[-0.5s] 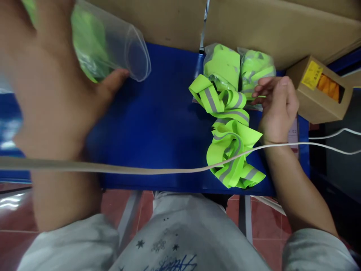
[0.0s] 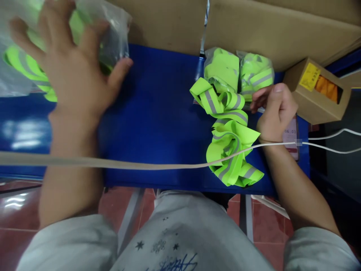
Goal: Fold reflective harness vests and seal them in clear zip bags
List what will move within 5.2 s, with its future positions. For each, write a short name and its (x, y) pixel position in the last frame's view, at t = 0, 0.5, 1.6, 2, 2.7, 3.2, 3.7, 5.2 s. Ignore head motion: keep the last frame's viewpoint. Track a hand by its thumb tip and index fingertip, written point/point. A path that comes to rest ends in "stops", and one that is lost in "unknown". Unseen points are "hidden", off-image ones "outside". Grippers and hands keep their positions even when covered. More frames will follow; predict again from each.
neon green reflective harness vest: (228, 137) (228, 137) (225, 160) (190, 118) (73, 104) (83, 123) (174, 130) (211, 85)
clear plastic zip bag: (99, 34) outside outside stops
left hand: (122, 71)/(102, 25) outside (215, 157)/(228, 143) (162, 60)/(156, 46) unknown
right hand: (280, 82)/(254, 99) (259, 111)/(275, 73) (236, 131)/(241, 98) (224, 161)/(226, 111) (224, 137)/(213, 127) (221, 140)/(212, 133) (192, 141)/(173, 118) (240, 1)/outside

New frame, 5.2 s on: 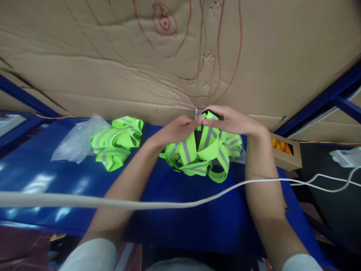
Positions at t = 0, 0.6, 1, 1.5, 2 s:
neon green reflective harness vest: (199, 149) (205, 135) (188, 130) (191, 131) (192, 132)
left hand: (207, 119)/(188, 132) (176, 100)/(177, 98) (186, 98)/(196, 88) (200, 118)/(203, 104) (194, 119)/(196, 101)
right hand: (203, 125)/(201, 118) (228, 129)/(224, 124) (195, 112)/(193, 87) (198, 119)/(196, 89) (211, 120)/(211, 100)

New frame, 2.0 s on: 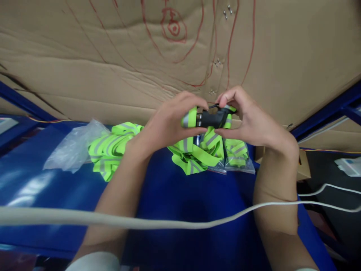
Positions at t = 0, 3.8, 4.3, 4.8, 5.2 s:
neon green reflective harness vest: (200, 143) (188, 141) (182, 141) (208, 136) (197, 131)
right hand: (220, 130)/(222, 110) (284, 122)/(283, 112) (211, 137)/(210, 131) (229, 113)/(228, 104) (239, 95)/(236, 87)

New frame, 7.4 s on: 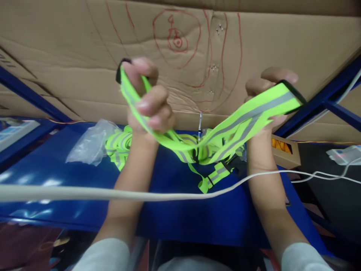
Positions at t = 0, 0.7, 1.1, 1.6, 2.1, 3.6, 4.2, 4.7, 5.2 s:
neon green reflective harness vest: (206, 143) (201, 146) (204, 145) (205, 142) (210, 133) (252, 112) (262, 120) (215, 146) (198, 157)
right hand: (278, 90)/(268, 79) (230, 104)/(231, 103) (211, 97)/(212, 95) (215, 92)/(201, 92) (223, 84)/(221, 73) unknown

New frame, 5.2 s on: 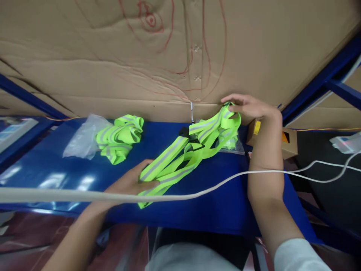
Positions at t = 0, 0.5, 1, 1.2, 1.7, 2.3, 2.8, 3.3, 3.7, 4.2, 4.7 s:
neon green reflective harness vest: (189, 149) (184, 164) (186, 172) (186, 172) (182, 164) (185, 169) (188, 170) (189, 170) (188, 169) (191, 171) (186, 166)
left hand: (162, 182)/(159, 167) (172, 148)/(168, 141) (184, 150)/(176, 135) (182, 144)/(172, 128) (176, 137)/(168, 124) (187, 156)/(178, 160) (188, 156)/(180, 160) (188, 154)/(184, 157) (178, 148)/(181, 136) (179, 150)/(183, 139) (172, 144)/(175, 132)
right hand: (226, 108)/(223, 100) (184, 111)/(183, 117) (189, 164)/(194, 156) (190, 162)/(194, 155) (188, 124)/(195, 122) (186, 129)/(190, 128) (184, 134)/(190, 133) (187, 129)/(193, 130) (193, 124)/(196, 123) (196, 131)/(193, 130) (181, 128)/(177, 127)

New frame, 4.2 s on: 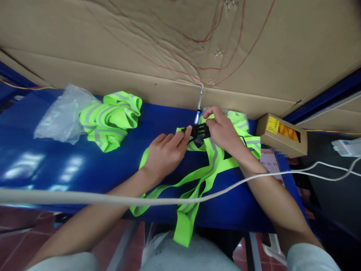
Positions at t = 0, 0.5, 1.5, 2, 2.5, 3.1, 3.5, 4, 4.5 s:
neon green reflective harness vest: (200, 167) (199, 162) (212, 138) (205, 140) (200, 148) (218, 147) (223, 139) (223, 141) (214, 141)
left hand: (187, 141)/(192, 129) (180, 135)/(185, 121) (215, 90)/(217, 75) (213, 98)/(205, 58) (205, 94)/(193, 67) (198, 121)/(221, 120) (239, 145)/(231, 107) (234, 120)/(226, 113) (225, 116)/(214, 103)
right hand: (208, 122)/(204, 119) (197, 117)/(189, 115) (212, 133)/(211, 83) (208, 137)/(208, 78) (201, 129)/(196, 113) (230, 109)/(218, 96) unknown

